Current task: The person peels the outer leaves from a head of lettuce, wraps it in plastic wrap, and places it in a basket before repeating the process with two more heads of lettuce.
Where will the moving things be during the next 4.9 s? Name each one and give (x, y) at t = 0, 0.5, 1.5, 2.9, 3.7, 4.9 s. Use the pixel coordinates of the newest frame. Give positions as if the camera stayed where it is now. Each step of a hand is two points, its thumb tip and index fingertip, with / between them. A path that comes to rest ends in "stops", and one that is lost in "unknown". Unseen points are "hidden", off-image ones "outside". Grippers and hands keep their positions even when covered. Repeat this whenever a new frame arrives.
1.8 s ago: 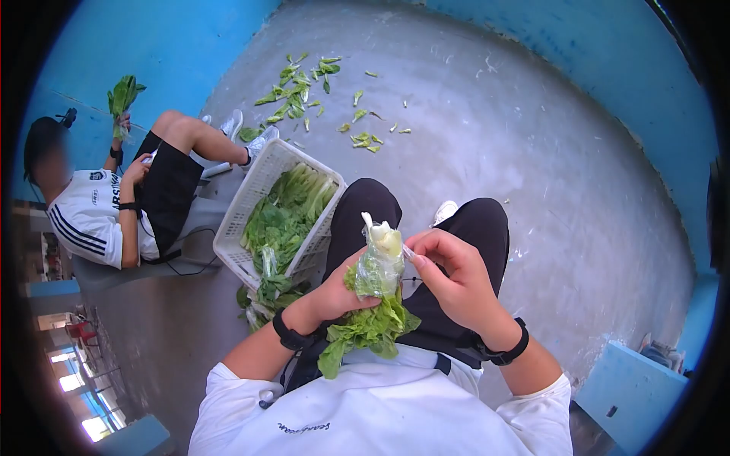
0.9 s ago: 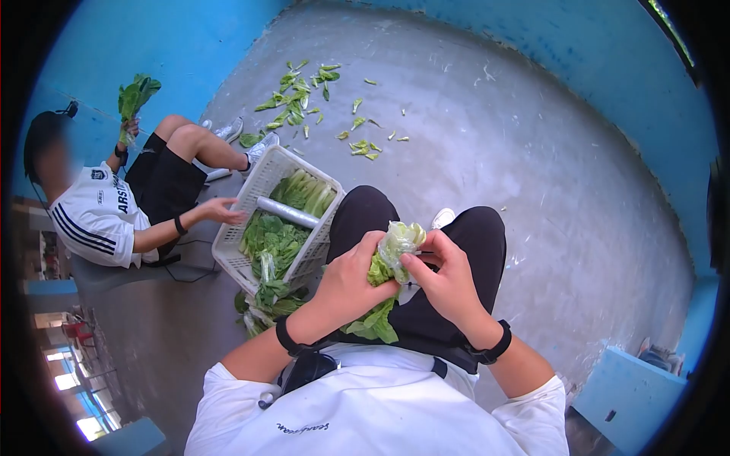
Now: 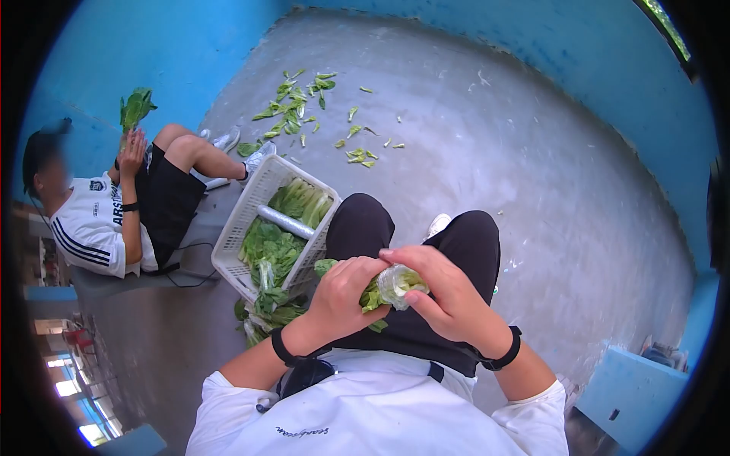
lettuce bunch with plastic-wrapped stem: (379, 290) (386, 294) (405, 280) (209, 319) (291, 366) (321, 349)
left hand: (387, 302)/(388, 266) (392, 307)/(393, 273) (365, 295)/(358, 231) (197, 316)/(194, 315) (280, 367)/(275, 371) (268, 348)/(264, 348)
right hand: (405, 295)/(391, 256) (419, 283)/(396, 243) (392, 252)/(395, 222) (457, 246)/(467, 212) (416, 251)/(427, 220) (416, 262)/(416, 265)

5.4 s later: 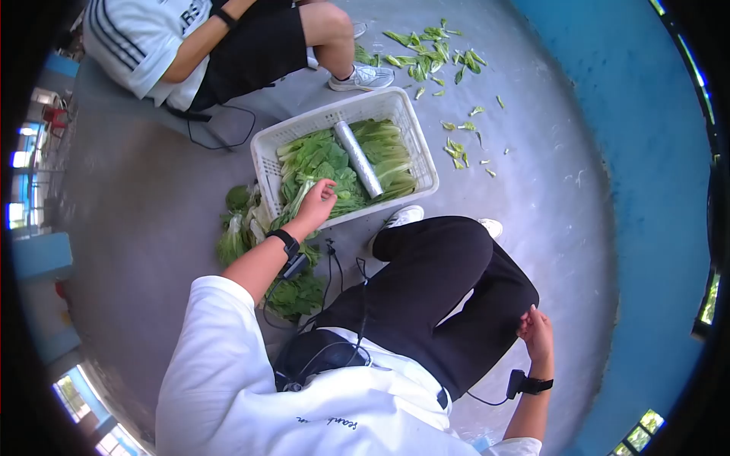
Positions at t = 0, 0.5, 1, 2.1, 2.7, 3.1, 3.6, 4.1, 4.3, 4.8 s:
pale green romaine lettuce: (395, 180) (395, 180) (396, 182) (396, 181) (405, 167) (428, 224) (481, 386) (471, 383) (470, 401) (479, 415)
left hand: (334, 197)/(334, 186) (375, 186)/(376, 176) (399, 178)/(400, 162) (407, 180)/(407, 169) (408, 157)/(416, 144) (461, 197)/(463, 181) (525, 382)/(533, 356) (504, 385)/(518, 368) (506, 398)/(526, 378) (529, 403)/(536, 376)
right hand: (535, 305)/(525, 315) (537, 291)/(525, 299) (537, 302)/(523, 311) (539, 295)/(523, 305) (540, 294)/(525, 297) (539, 321)/(526, 325) (533, 382)/(532, 366) (532, 391)/(531, 385) (530, 405)/(530, 400) (529, 408)/(536, 393)

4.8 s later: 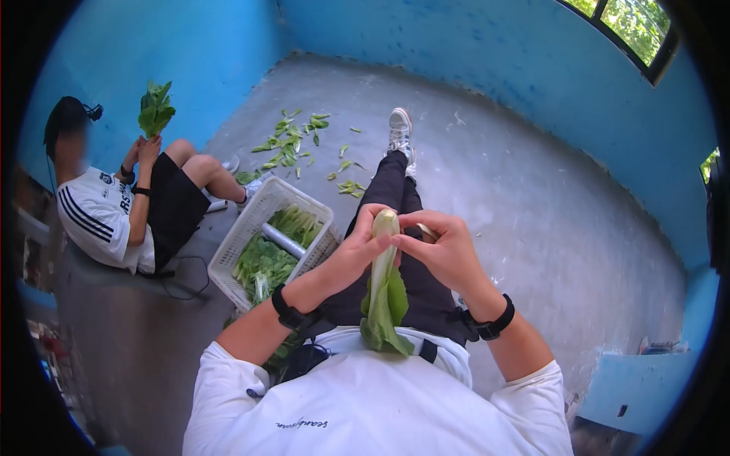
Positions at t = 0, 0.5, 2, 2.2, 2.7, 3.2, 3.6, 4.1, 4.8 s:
pale green romaine lettuce: (384, 285) (402, 235) (395, 231) (399, 228) (384, 209) (365, 219) (386, 216) (381, 218) (355, 211)
left hand: (388, 231)/(396, 219) (413, 226)/(409, 208) (405, 207)/(411, 201) (404, 206)/(411, 201) (404, 217)/(407, 203) (381, 208)/(382, 198) (396, 200)/(394, 190) (396, 211)/(391, 202) (385, 216)/(383, 203)
right hand: (398, 235)/(396, 224) (415, 217)/(420, 210) (413, 200)/(410, 189) (415, 200)/(413, 194) (430, 211)/(427, 203) (449, 188)/(450, 200) (410, 199)/(409, 189) (400, 206)/(402, 195) (406, 218)/(409, 209)

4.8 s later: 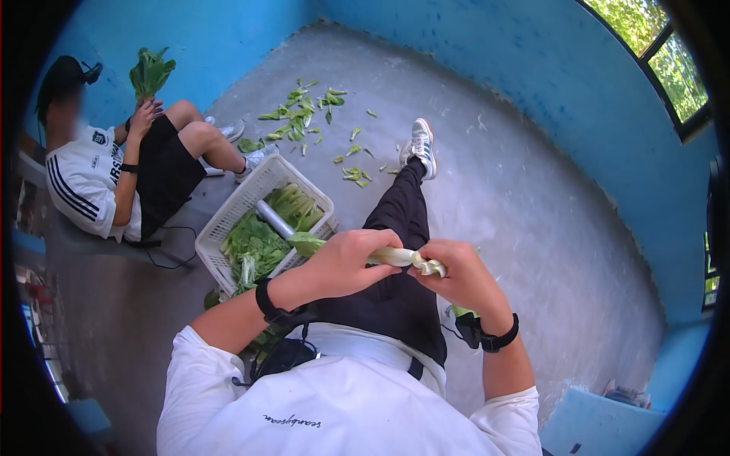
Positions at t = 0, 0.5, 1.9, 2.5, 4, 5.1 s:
pale green romaine lettuce: (359, 253) (363, 260) (363, 264) (385, 269) (377, 259) (396, 273)
left hand: (393, 266)/(394, 249) (390, 242)/(404, 217) (393, 242)/(400, 225) (409, 263)/(402, 233) (389, 244)/(397, 236) (398, 282)/(406, 270)
right hand: (415, 272)/(421, 263) (438, 234)/(437, 233) (448, 235)/(444, 242) (410, 246)/(415, 232) (453, 241)/(449, 244) (437, 297)/(433, 281)

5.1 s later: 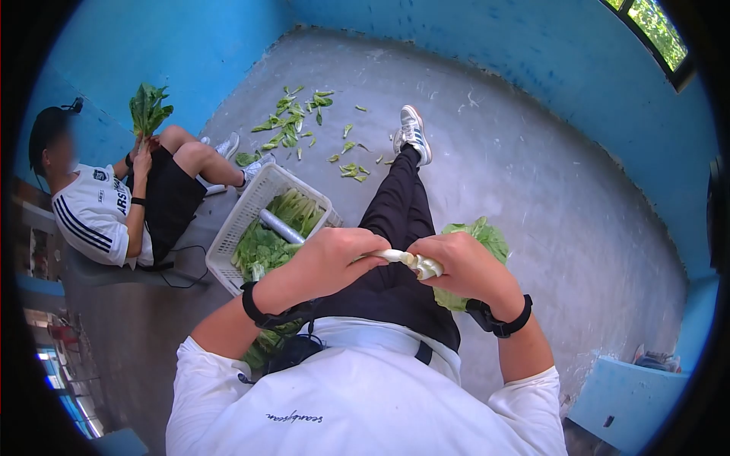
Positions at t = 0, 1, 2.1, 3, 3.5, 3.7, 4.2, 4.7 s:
pale green romaine lettuce: (376, 256) (357, 260) (397, 221) (429, 242) (419, 248) (431, 247) (459, 263) (464, 279)
left hand: (380, 264)/(386, 252) (380, 242)/(387, 213) (369, 225)/(366, 217) (412, 223)/(412, 210) (396, 243)/(392, 239) (396, 244)/(393, 240) (403, 240)/(413, 234) (420, 268)/(421, 269)
right hand: (422, 276)/(415, 260) (396, 234)/(401, 226) (431, 242)/(423, 221) (423, 215)/(429, 208) (425, 254)/(424, 240) (441, 256)/(438, 244) (438, 238)/(438, 221) (429, 267)/(428, 252)

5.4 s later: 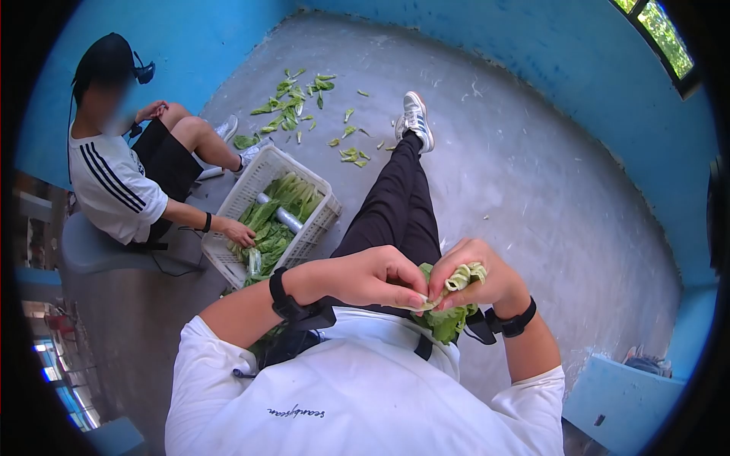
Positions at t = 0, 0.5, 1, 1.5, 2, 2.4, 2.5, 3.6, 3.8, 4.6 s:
pale green romaine lettuce: (449, 300) (476, 269) (518, 242) (476, 266) (409, 275) (402, 281) (400, 282) (410, 290) (419, 300) (459, 268)
left hand: (420, 305)/(417, 310) (395, 237)/(400, 258) (386, 233)/(409, 228) (392, 239)/(393, 226) (396, 253)/(400, 238) (396, 257)/(395, 247) (393, 264)/(393, 249) (392, 305)/(401, 264) (389, 326)/(406, 264) (249, 209)/(260, 195)
right hand: (438, 308)/(433, 295) (471, 249)/(473, 241) (520, 190)/(531, 171) (496, 206)/(489, 208) (424, 230)/(420, 226) (412, 235)/(409, 233) (419, 227)/(414, 227) (454, 249)/(454, 245) (481, 249)/(478, 240) (552, 220)/(540, 225)

